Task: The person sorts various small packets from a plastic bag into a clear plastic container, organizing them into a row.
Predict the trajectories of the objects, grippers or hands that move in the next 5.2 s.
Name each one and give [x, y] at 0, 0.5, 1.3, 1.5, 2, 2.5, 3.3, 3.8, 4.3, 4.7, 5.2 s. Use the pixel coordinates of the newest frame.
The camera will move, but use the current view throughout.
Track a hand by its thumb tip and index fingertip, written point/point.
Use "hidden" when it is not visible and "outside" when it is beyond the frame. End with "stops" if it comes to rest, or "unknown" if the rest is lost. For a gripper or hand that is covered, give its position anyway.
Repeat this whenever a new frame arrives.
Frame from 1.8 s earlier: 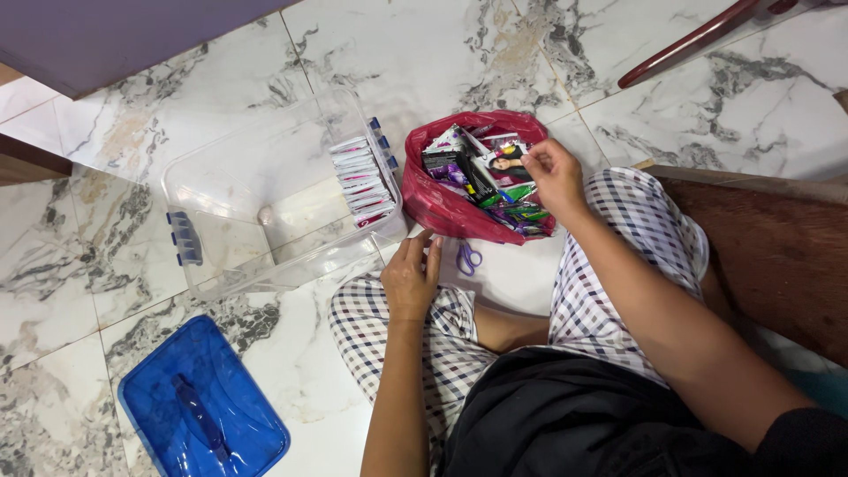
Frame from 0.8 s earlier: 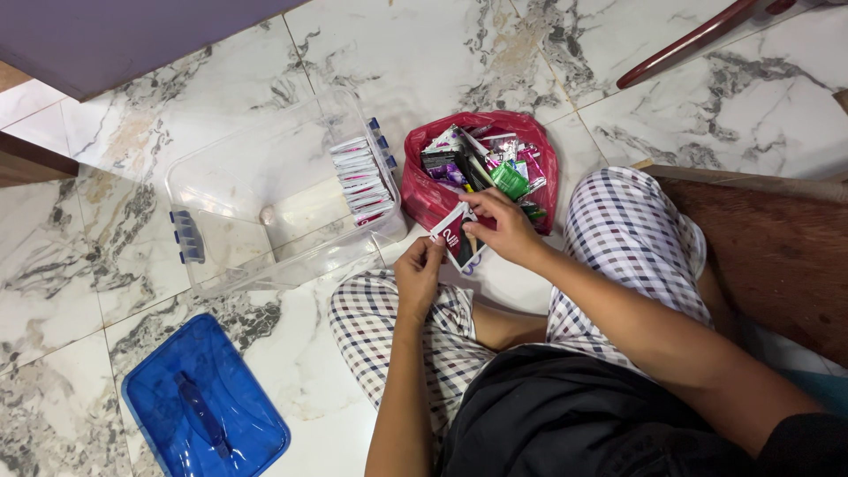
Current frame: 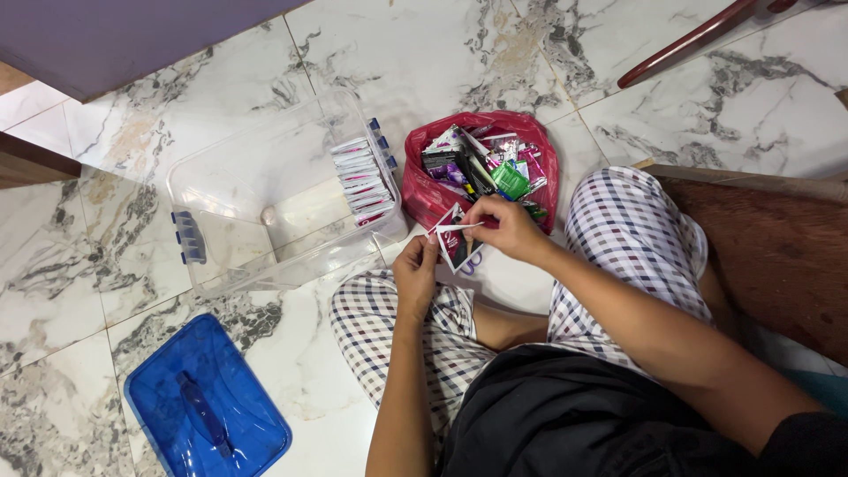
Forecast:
pink and white sachet with woman's portrait: [457, 241] [445, 240] [453, 246] [452, 245] [454, 248] [444, 256] [365, 212] [375, 216] [379, 220] stops
pink and white sachet with woman's portrait: [461, 235] [464, 240] [482, 208] [508, 179] [511, 173] [520, 175] stops
left hand: [432, 237]/[443, 247] [429, 238]/[440, 250] [435, 237]/[436, 235] [432, 236]/[434, 242] [436, 237]/[440, 245] [424, 236]/[422, 227] [293, 194]/[286, 189] stops
right hand: [468, 232]/[475, 226] [478, 222]/[474, 214] [482, 199]/[477, 194] [511, 170]/[508, 162] [503, 181]/[507, 168] [453, 234]/[440, 221] [367, 196]/[358, 196] [378, 204]/[367, 208] [381, 208]/[376, 213] [381, 211]/[381, 216] [382, 214]/[383, 214]

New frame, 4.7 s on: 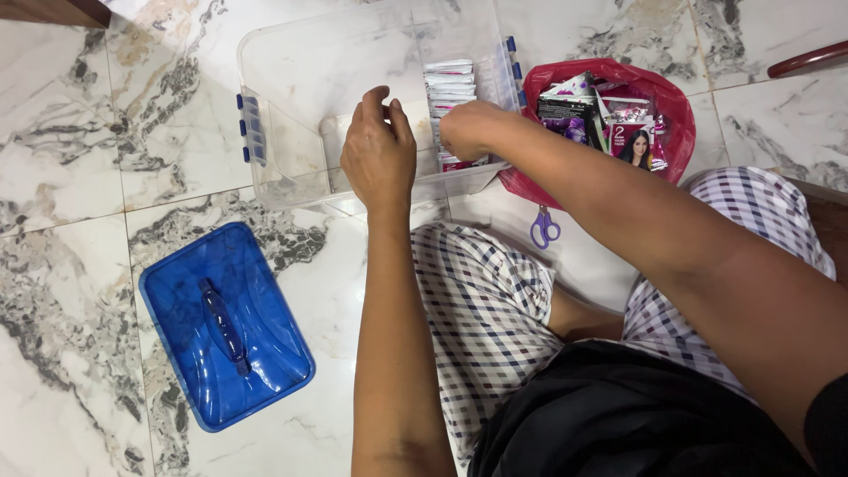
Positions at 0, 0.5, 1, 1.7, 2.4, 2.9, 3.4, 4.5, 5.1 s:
left hand: [391, 103]/[383, 95] [390, 103]/[382, 95] [391, 103]/[383, 95] [391, 104]/[384, 97] [391, 105]/[385, 97] [392, 104]/[385, 96] [392, 103]/[386, 95] [392, 108]/[386, 100] [504, 183]/[497, 166]
right hand: [462, 149]/[459, 154] [463, 153]/[462, 153] [464, 157]/[461, 156] [473, 157]/[470, 156] [461, 172]/[452, 176] [463, 158]/[460, 163] [465, 147]/[461, 146] [468, 97]/[463, 80] [638, 138]/[636, 128]

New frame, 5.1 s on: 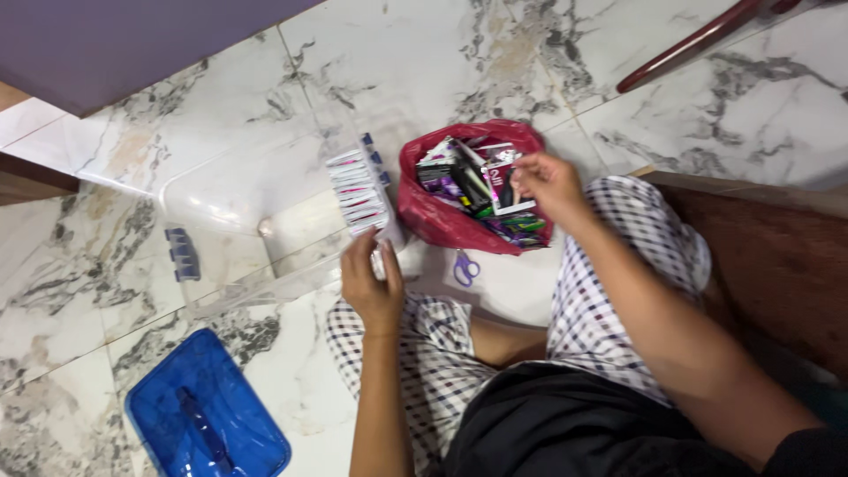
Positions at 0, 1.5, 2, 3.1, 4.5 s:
pink and white sachet with woman's portrait: [507, 186] [505, 188] [466, 260] [465, 270] [430, 272]
left hand: [381, 242]/[367, 230] [423, 254]/[414, 243] [454, 266]/[444, 255] [447, 266]/[452, 274] [407, 273]/[409, 265]
right hand: [517, 174]/[514, 166] [509, 192]/[518, 160] [477, 248]/[473, 248] [474, 249]/[467, 258] [481, 254]/[472, 262]

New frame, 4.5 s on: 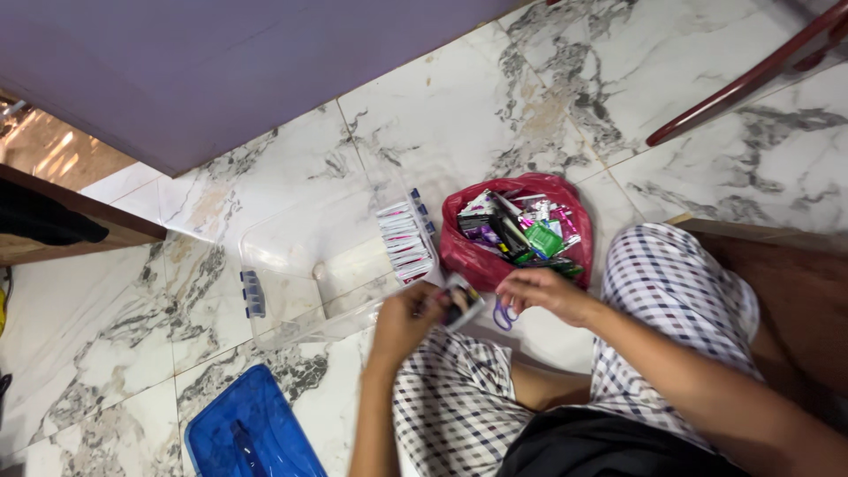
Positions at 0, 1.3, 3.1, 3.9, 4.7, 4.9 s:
pink and white sachet with woman's portrait: [460, 303] [389, 244] [411, 261] [420, 269] [422, 268] [412, 262]
left hand: [437, 303]/[440, 296] [389, 260]/[391, 260] [409, 282]/[413, 288] [412, 294]/[423, 300] [414, 294]/[424, 300] [410, 287]/[414, 291]
right hand: [510, 287]/[501, 295] [537, 264]/[525, 271] [538, 268]/[527, 276] [539, 270]/[528, 278] stops

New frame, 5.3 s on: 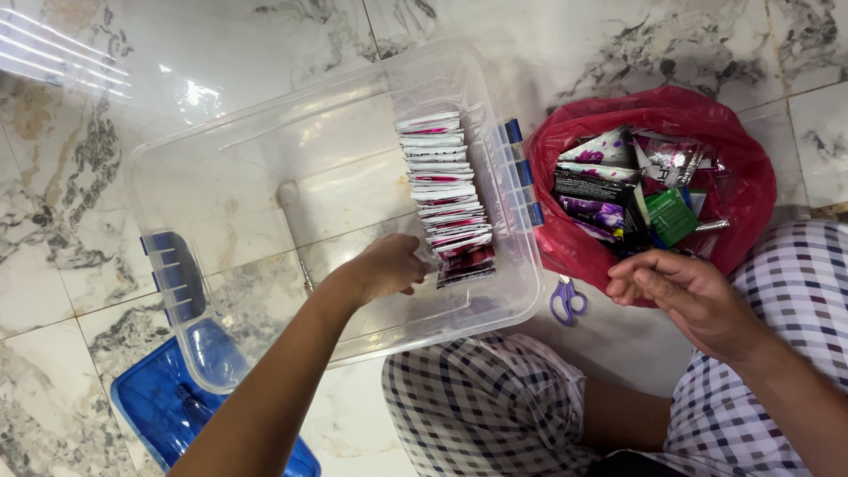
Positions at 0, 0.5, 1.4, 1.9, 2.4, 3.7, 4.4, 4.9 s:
green sachet: [670, 215] [670, 215] [670, 215] [670, 215] [670, 215] [660, 231] [675, 258] [709, 294]
left hand: [427, 268]/[422, 269] [431, 257]/[441, 240] [428, 238]/[429, 171] [409, 219]/[385, 159] [404, 201]/[387, 139] [575, 276]/[592, 239] [599, 205]/[617, 152] [557, 221]/[567, 190]
right hand: [647, 277]/[620, 275] [644, 278]/[617, 276] [643, 275]/[616, 272] [638, 272]/[612, 271] [636, 265]/[611, 264] [626, 197]/[635, 165] [591, 220]/[582, 200] [584, 221]/[575, 214]

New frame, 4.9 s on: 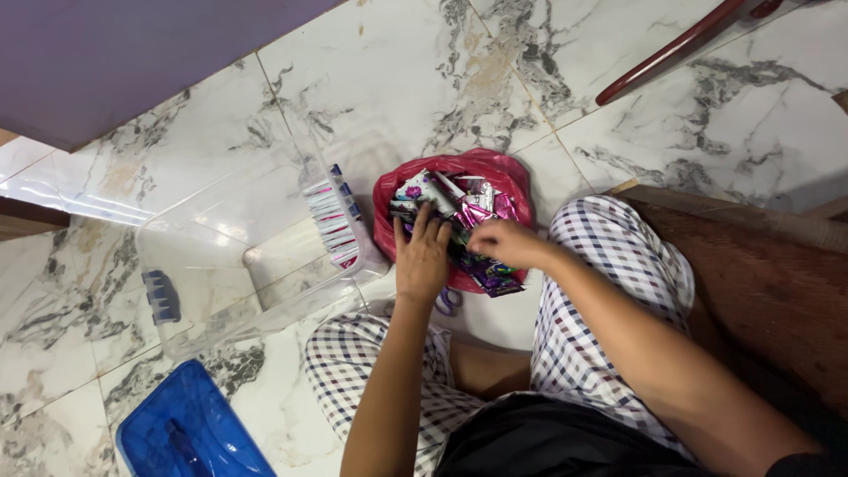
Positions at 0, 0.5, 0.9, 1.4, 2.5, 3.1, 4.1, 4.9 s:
pink and white sachet with woman's portrait: hidden [477, 212] [475, 212] [476, 194] [440, 271] [452, 275] [344, 231] [339, 258]
left hand: [440, 243]/[445, 224] [447, 249]/[451, 226] [447, 249]/[453, 224] [448, 252]/[456, 222] [434, 278]/[441, 275] [457, 287]/[450, 268] [244, 263]/[238, 253] [258, 255]/[253, 253]
right hand: [473, 249]/[471, 247] [479, 229]/[475, 221] [475, 231]/[472, 216] [487, 200]/[482, 184] [458, 264]/[453, 254] [462, 272]/[456, 256] [362, 224]/[361, 216] [344, 251]/[347, 247]

